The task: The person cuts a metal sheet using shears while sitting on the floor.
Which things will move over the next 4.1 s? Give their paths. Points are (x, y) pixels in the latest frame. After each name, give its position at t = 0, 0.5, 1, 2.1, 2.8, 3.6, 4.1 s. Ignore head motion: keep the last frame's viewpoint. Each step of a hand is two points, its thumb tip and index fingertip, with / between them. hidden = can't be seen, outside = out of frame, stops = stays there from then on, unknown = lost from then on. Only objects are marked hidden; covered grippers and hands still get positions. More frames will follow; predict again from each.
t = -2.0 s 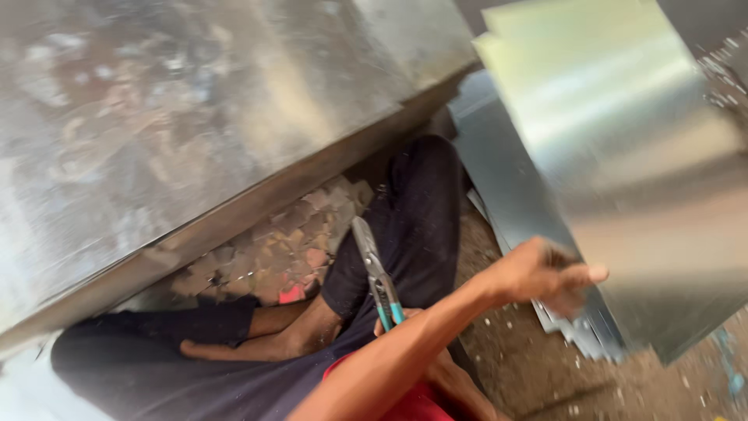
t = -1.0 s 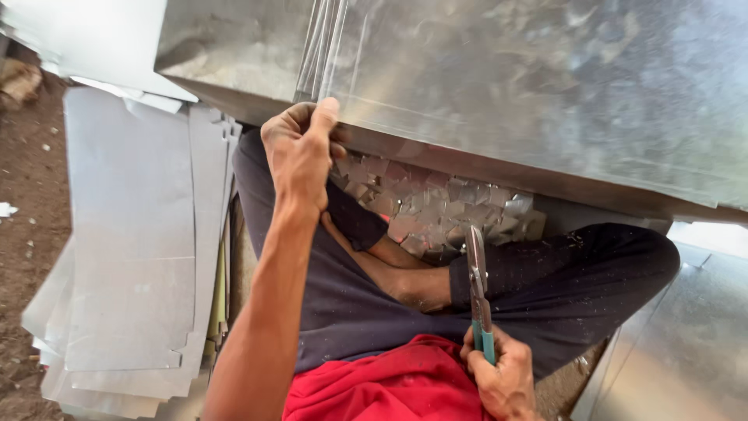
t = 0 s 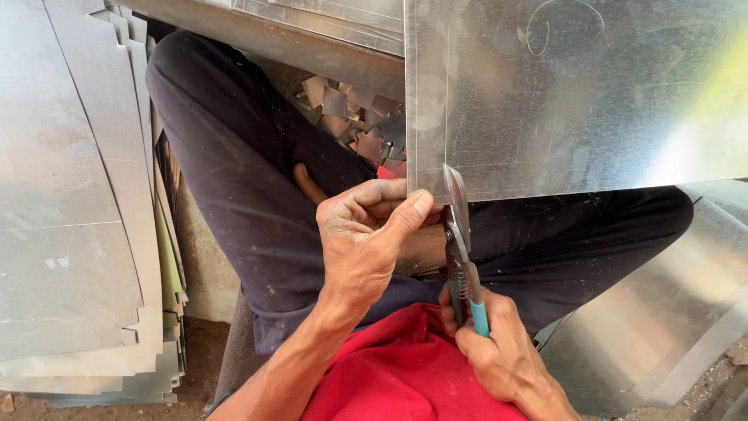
teal-handled metal shears: (460, 248) (480, 280) (538, 280) (531, 275) (463, 255) (507, 286) (561, 276)
galvanized metal sheet: (596, 76) (611, 101) (475, 70) (500, 61) (596, 107) (568, 95) (494, 68)
left hand: (421, 203)/(423, 190) (443, 132)/(436, 182) (556, 220)/(552, 204) (460, 185)/(465, 179) (430, 199)/(433, 188) (471, 154)/(450, 208) (592, 221)/(590, 209)
right hand: (462, 332)/(447, 311) (498, 348)/(486, 335) (513, 355)/(495, 310) (528, 336)/(524, 329) (466, 343)/(438, 297) (518, 359)/(497, 334) (526, 340)/(511, 296)

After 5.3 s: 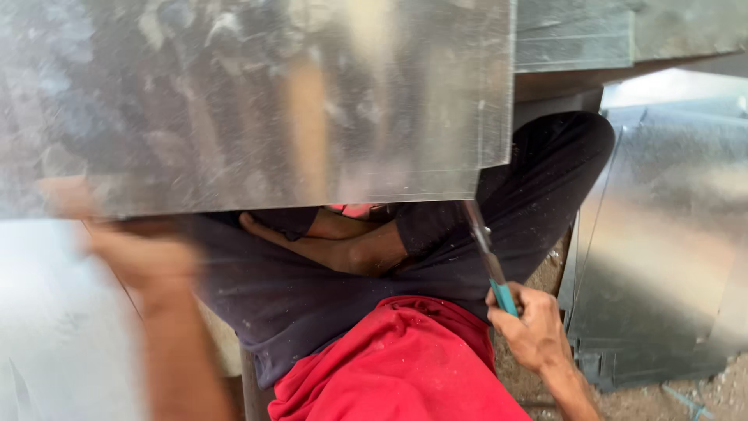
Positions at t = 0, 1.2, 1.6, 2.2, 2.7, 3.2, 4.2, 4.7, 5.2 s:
teal-handled metal shears: (487, 255) (368, 247) (418, 260) (465, 236) (471, 238) (453, 257) (372, 246) (407, 262) (488, 236)
galvanized metal sheet: (245, 88) (458, 57) (378, 80) (277, 105) (270, 96) (285, 104) (460, 62) (423, 75) (284, 101)
left hand: (122, 183)/(145, 161) (267, 184)/(274, 199) (273, 178)/(299, 222) (437, 179)/(440, 170) (417, 155)/(420, 164) (252, 210)/(265, 180) (301, 217)/(303, 211) (279, 159)/(301, 202) (471, 172)/(470, 161)
right hand: (498, 309)/(496, 308) (388, 316)/(385, 314) (446, 322)/(428, 298) (454, 315)/(438, 279) (491, 290)/(487, 284) (467, 308)/(466, 308) (392, 325)/(379, 307) (437, 326)/(423, 309) (470, 311)/(455, 276)

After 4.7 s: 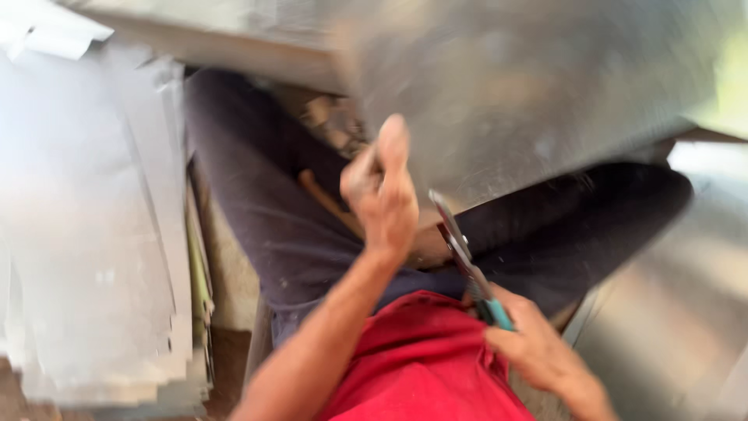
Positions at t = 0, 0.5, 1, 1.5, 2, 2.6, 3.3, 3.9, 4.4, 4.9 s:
teal-handled metal shears: (465, 260) (550, 255) (558, 254) (522, 259) (503, 267) (486, 249) (510, 247) (470, 251) (436, 218) (445, 218)
galvanized metal sheet: (514, 76) (382, 62) (380, 62) (337, 24) (399, 11) outside (691, 294) stops
galvanized metal sheet: hidden hidden hidden hidden hidden outside outside (563, 14) (503, 28) (510, 36)
left hand: (400, 124)/(399, 173) (568, 190)/(563, 178) (562, 196)/(554, 184) (527, 178)/(517, 171) (493, 188)/(482, 182) (705, 410)/(669, 386) (482, 7)/outside (381, 143)/(391, 153) (382, 167)/(387, 159) (380, 112)/(380, 139)
right hand: (485, 329)/(469, 308) (519, 323)/(504, 285) (531, 319)/(518, 301) (543, 319)/(543, 310) (509, 318)/(505, 307) (493, 320)/(498, 311) (508, 307)/(496, 299) (481, 319)/(464, 304) (444, 301)/(419, 257) (449, 286)/(447, 288)

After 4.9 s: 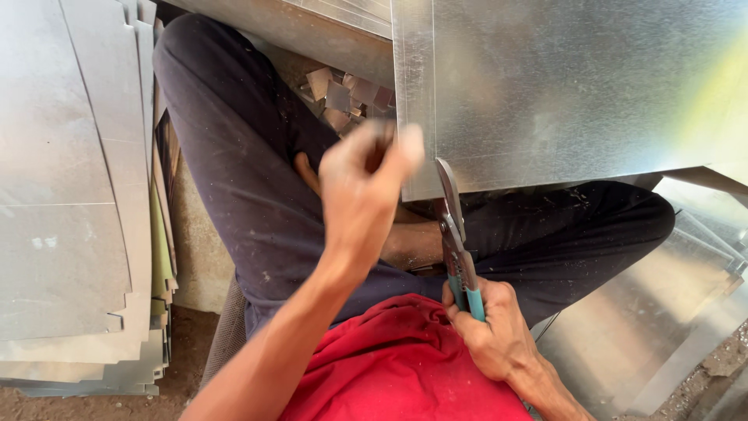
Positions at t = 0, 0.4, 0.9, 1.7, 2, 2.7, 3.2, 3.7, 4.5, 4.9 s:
teal-handled metal shears: (457, 240) (525, 291) (551, 284) (562, 301) (521, 293) (478, 261) (475, 260) (560, 297) (561, 280) (554, 292)
galvanized metal sheet: (579, 76) (468, 64) (497, 70) (474, 50) (523, 71) (619, 115) (608, 124) (446, 54) (493, 88) (423, 55)
left hand: (417, 134)/(410, 160) (467, 173)/(458, 213) (571, 225)/(568, 214) (579, 229)/(569, 212) (347, 146)/(372, 127) (456, 205)/(456, 196) (466, 154)/(449, 179) (542, 205)/(536, 226) (591, 233)/(584, 221) (598, 224)/(584, 213)
right hand: (456, 311)/(453, 312) (524, 354)/(500, 323) (527, 350)/(514, 305) (544, 343)/(540, 333) (517, 343)/(511, 344) (479, 348)/(454, 300) (479, 327)/(477, 332) (526, 369)/(510, 329) (539, 337)/(530, 331) (556, 345)/(549, 337)

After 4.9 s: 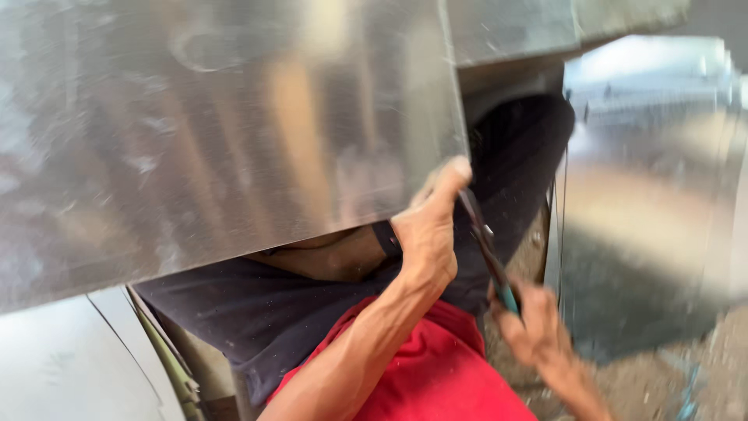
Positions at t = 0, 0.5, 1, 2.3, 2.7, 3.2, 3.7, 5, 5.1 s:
teal-handled metal shears: (486, 248) (463, 257) (374, 274) (479, 258) (449, 229) (460, 222) (440, 252) (356, 251) (357, 251)
galvanized metal sheet: (210, 123) (197, 128) (327, 97) (237, 134) (239, 125) (216, 114) (217, 124) (318, 106) (314, 108)
left hand: (459, 176)/(454, 169) outside/(32, 269) (264, 239)/(276, 228) (394, 188)/(401, 182) (409, 182)/(411, 169) (382, 165)/(380, 156) (212, 244)/(208, 225) (268, 242)/(273, 232) (260, 235)/(267, 233)
right hand: (506, 298)/(502, 293) (482, 313)/(481, 312) (400, 349)/(377, 321) (472, 331)/(451, 290) (454, 308)/(437, 273) (501, 275)/(497, 266) (460, 295)/(458, 289) (385, 322)/(374, 309) (386, 317)/(380, 312)

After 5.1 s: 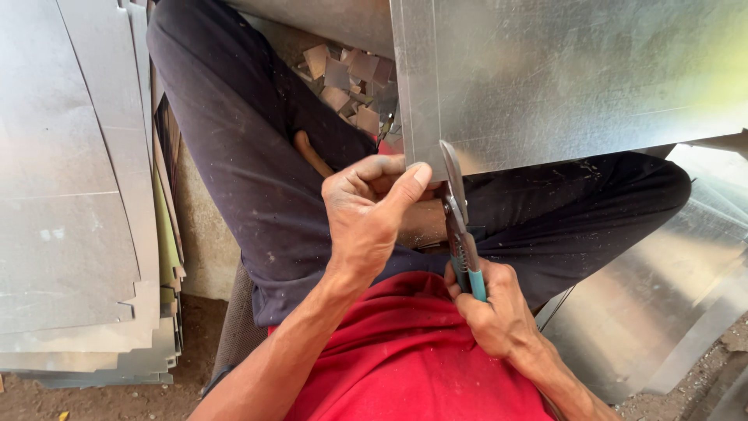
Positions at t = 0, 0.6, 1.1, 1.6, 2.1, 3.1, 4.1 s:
teal-handled metal shears: (459, 222) (535, 262) (549, 242) (539, 247) (521, 247) (518, 244) (500, 224)
galvanized metal sheet: (579, 64) (368, 12) (393, 23) (400, 3) outside outside (698, 263)
left hand: (419, 165)/(420, 166) (496, 153)/(488, 173) (575, 183)/(568, 172) (594, 169)/(582, 163) (534, 211)/(527, 190) outside outside
right hand: (465, 296)/(456, 289) (516, 334)/(496, 296) (520, 312)/(505, 269) (538, 303)/(538, 290) (511, 306)/(505, 296) (506, 313)/(502, 308) (498, 283)/(483, 275)

